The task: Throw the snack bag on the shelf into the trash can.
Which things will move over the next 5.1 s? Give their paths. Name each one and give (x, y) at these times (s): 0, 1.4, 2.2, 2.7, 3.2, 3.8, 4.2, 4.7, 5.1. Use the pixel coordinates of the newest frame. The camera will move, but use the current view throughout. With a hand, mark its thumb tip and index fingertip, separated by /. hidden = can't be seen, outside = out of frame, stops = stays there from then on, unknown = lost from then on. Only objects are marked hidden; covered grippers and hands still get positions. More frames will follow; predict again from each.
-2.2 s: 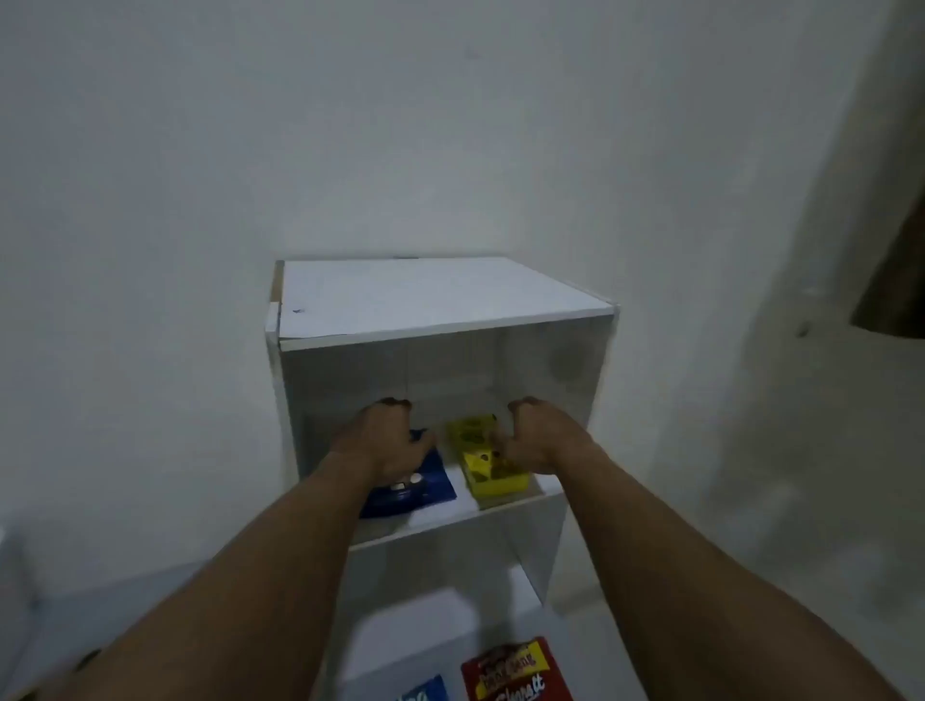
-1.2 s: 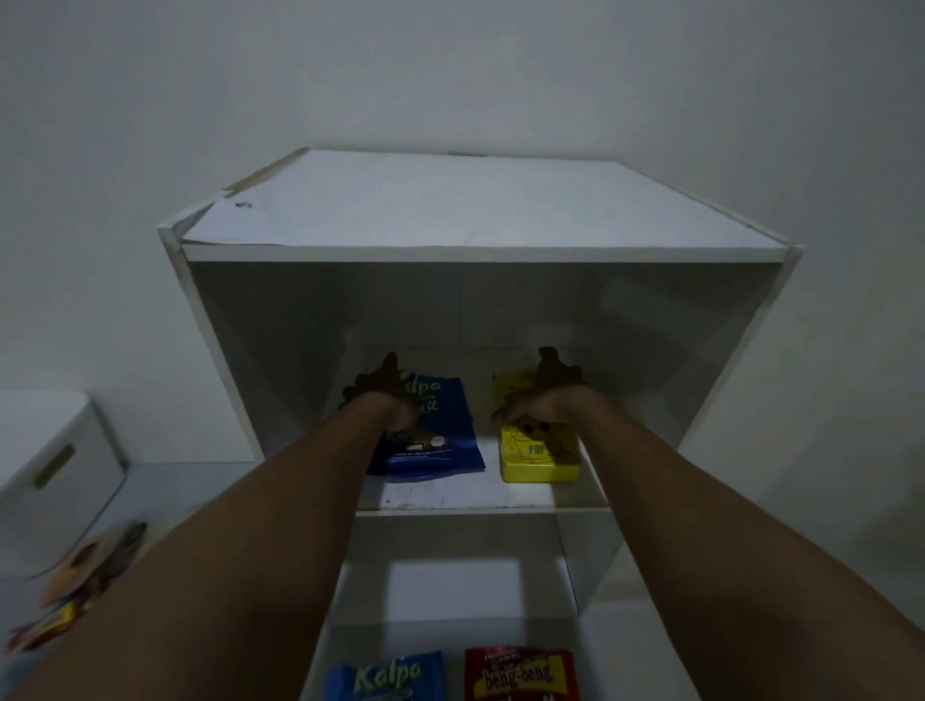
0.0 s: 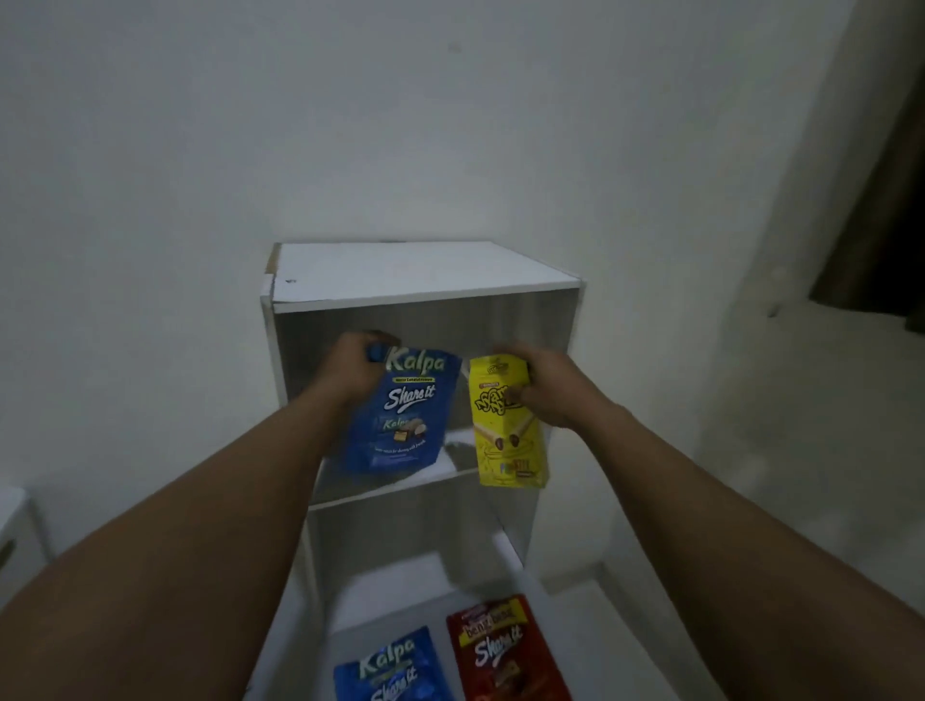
blue Kalpa snack pouch: (403, 411) outside outside stops
yellow snack box: (506, 421) outside outside stops
blue Kalpa snack pouch: (392, 678) (392, 678) (392, 678) (392, 678) (392, 678) (392, 678) (392, 678) outside (399, 698)
red Beng-Beng snack pouch: (504, 655) (504, 655) (504, 655) (504, 655) (504, 655) (504, 655) (504, 655) (499, 676) (504, 672)
left hand: (382, 372)/(397, 351) outside outside (663, 694)/(622, 629) (445, 655)/(409, 608) (409, 692)/(378, 668) outside/(372, 655) (395, 698)/(373, 663) (397, 660)/(388, 652)
right hand: (512, 398)/(495, 349) outside outside outside/(824, 689) (542, 628)/(569, 605) (493, 638)/(500, 613) (492, 653)/(498, 603) (492, 657)/(498, 603) (509, 612)/(494, 594)

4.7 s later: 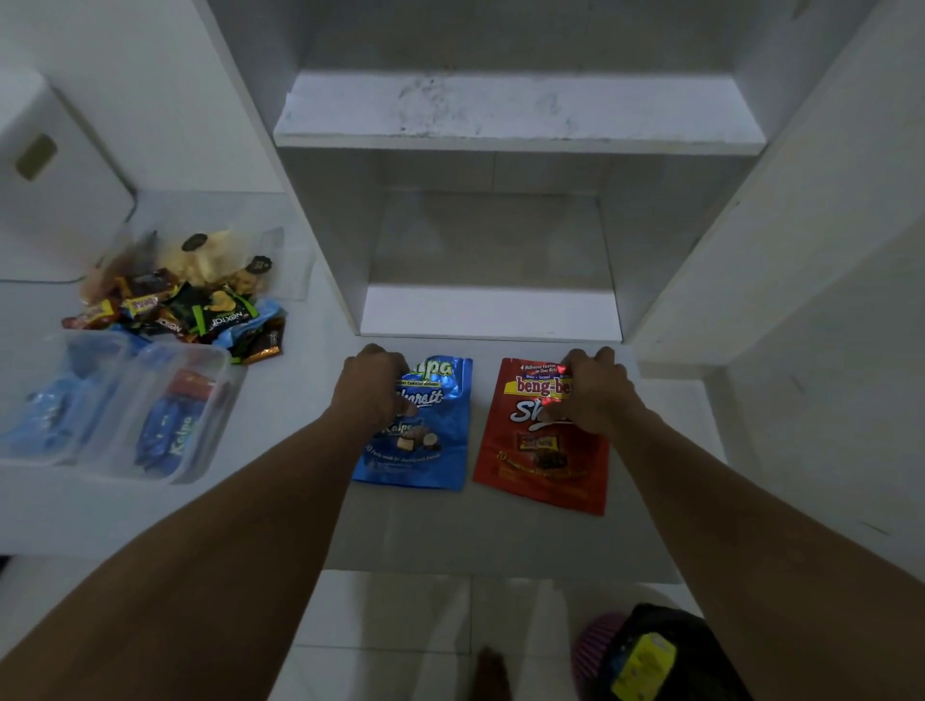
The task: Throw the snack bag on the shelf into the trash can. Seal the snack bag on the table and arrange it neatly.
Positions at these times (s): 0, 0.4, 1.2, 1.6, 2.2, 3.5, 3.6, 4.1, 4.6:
blue Kalpa snack pouch: (416, 422) (416, 417) (669, 536) outside outside outside hidden hidden hidden
red Beng-Beng snack pouch: (543, 435) (549, 436) (884, 690) outside outside outside hidden hidden hidden
left hand: (415, 413)/(402, 374) (419, 382)/(413, 371) (687, 417)/(752, 361) outside outside/(809, 695) (448, 509)/(443, 372) (256, 442)/(273, 326) outside outside
right hand: (538, 418)/(569, 367) (577, 382)/(565, 356) outside outside outside (856, 683)/outside (606, 539)/(722, 510) (9, 188)/(145, 194) (13, 196)/(88, 183)

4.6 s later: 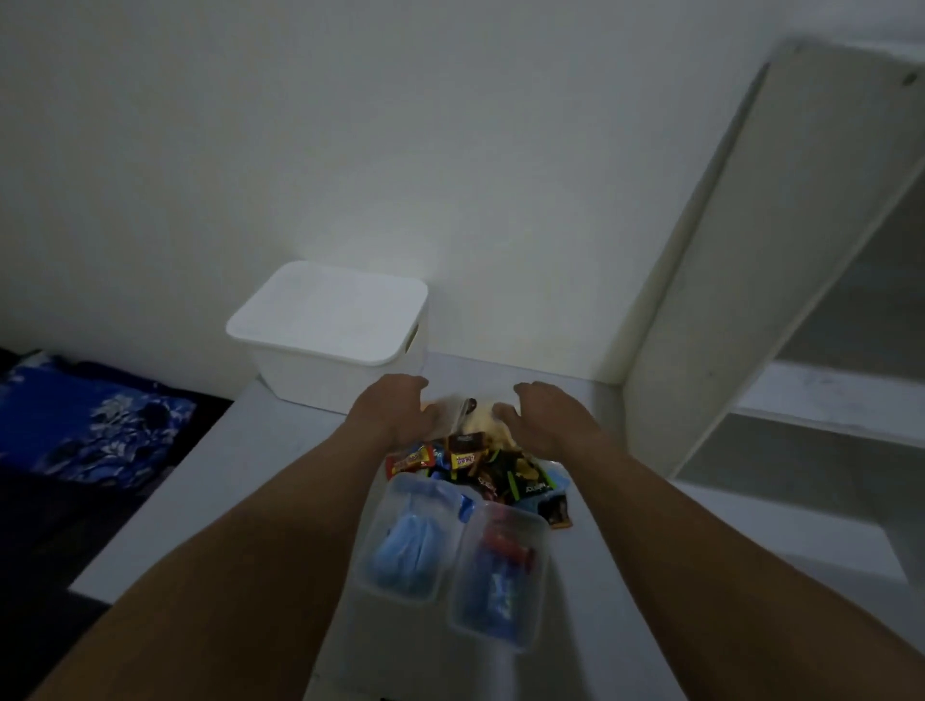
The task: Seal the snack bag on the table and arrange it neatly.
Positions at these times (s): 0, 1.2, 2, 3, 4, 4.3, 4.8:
clear bag of orange snacks: hidden (441, 412) (490, 272) (492, 170) (475, 168) (473, 167) (467, 179)
left hand: (443, 405)/(422, 377) (449, 376)/(450, 377) (497, 202)/(497, 206) (506, 101)/(505, 110) (494, 86)/(490, 103) (489, 98)/(493, 106) (482, 99)/(489, 116)
right hand: (500, 403)/(519, 390) (469, 413)/(471, 422) (541, 212)/(542, 222) (567, 115)/(564, 114) (517, 90)/(516, 100) (537, 116)/(536, 124) (542, 124)/(534, 131)

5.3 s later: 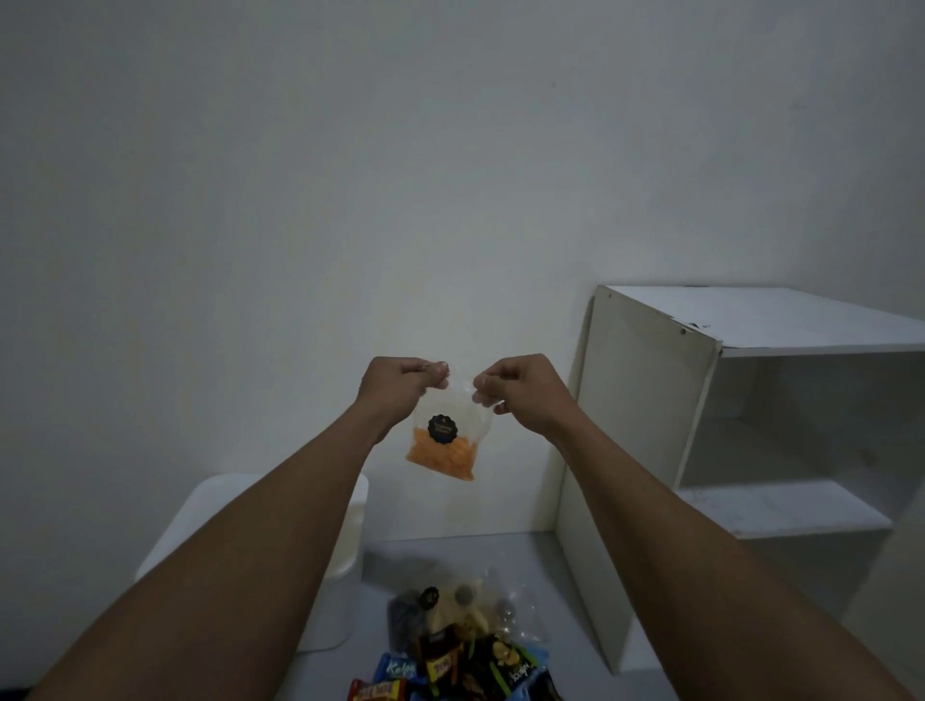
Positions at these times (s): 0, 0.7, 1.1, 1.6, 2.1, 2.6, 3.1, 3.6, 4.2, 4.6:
clear bag of orange snacks: (445, 429) (453, 434) (454, 433) (453, 448) (449, 469) (440, 497) (421, 528) stops
clear bag of dark snacks: (412, 610) (412, 610) (412, 610) (412, 610) (412, 610) (412, 610) (412, 610) (412, 610) (423, 595) (437, 515)
left hand: (446, 363)/(445, 373) (443, 383)/(445, 390) (443, 386)/(448, 391) (444, 401)/(449, 404) (423, 441)/(419, 426) (422, 497)/(426, 499) (402, 529)/(404, 527) (411, 551)/(414, 543) (419, 559)/(426, 562) (419, 494)/(423, 496)
right hand: (482, 380)/(478, 387) (466, 389)/(459, 392) (455, 389)/(455, 396) (468, 409)/(460, 417) (476, 444)/(461, 447) (456, 480)/(455, 486) (446, 517)/(441, 528) (454, 513)/(462, 510) (459, 572)/(471, 581) (466, 501)/(462, 499)

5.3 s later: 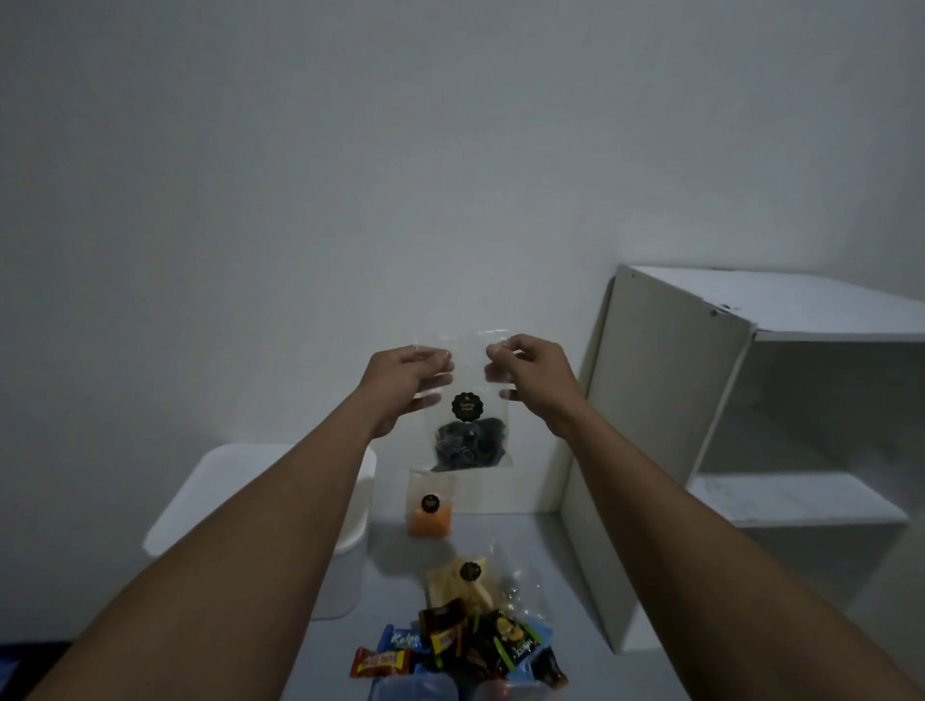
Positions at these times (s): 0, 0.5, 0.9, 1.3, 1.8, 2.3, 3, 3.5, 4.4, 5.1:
clear bag of dark snacks: (467, 408) (463, 403) (459, 408) (451, 395) (442, 393) (454, 393) (474, 394) (459, 398) (489, 438) (494, 487)
left hand: (447, 357)/(449, 359) (459, 340)/(461, 342) (461, 335)/(456, 339) (446, 326)/(440, 334) (436, 321)/(436, 332) (448, 326)/(451, 332) (464, 322)/(457, 346) (474, 358)/(478, 362) (469, 429)/(477, 428) (478, 482)/(475, 483)
right hand: (490, 348)/(493, 359) (496, 334)/(496, 341) (485, 340)/(486, 346) (479, 331)/(479, 335) (479, 333)/(477, 340) (491, 336)/(489, 341) (490, 345)/(488, 350) (488, 356)/(492, 373) (511, 415)/(505, 410) (515, 486)/(509, 486)

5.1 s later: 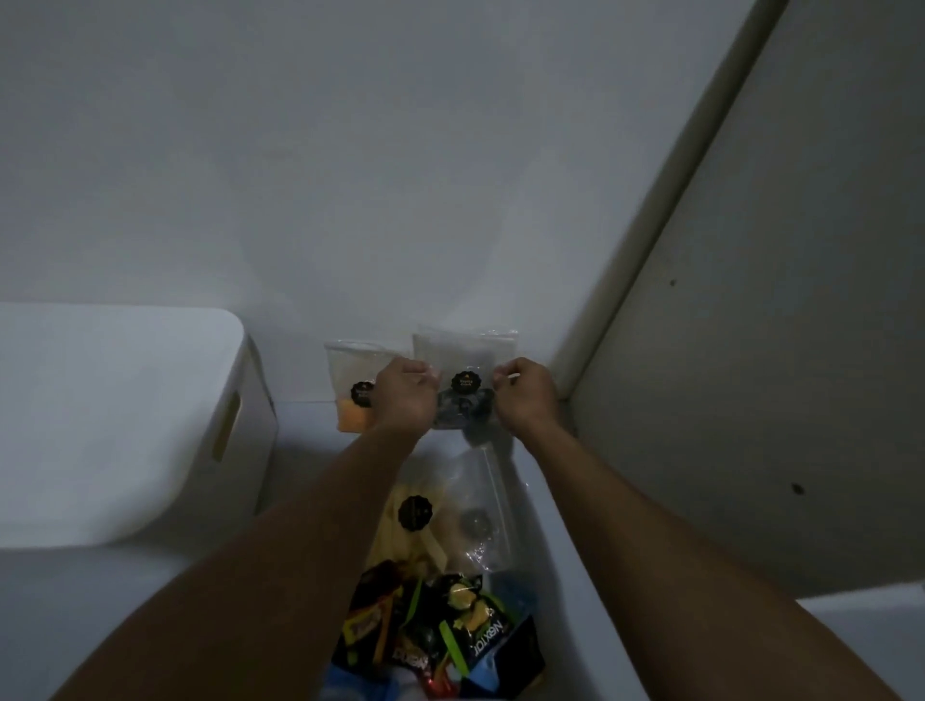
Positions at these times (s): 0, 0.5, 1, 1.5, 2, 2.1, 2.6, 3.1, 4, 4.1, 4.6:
clear bag of yellow stick snacks: (416, 513) (416, 513) (407, 508) (344, 408) (96, 305) (39, 289) hidden (23, 295) outside (23, 235) (127, 244)
left hand: (439, 370)/(433, 371) (436, 429)/(447, 418) (430, 442)/(438, 448) (305, 295)/(319, 287) outside unknown
right hand: (502, 375)/(493, 375) (499, 404)/(524, 382) (479, 491)/(489, 498) (430, 313)/(444, 320) unknown

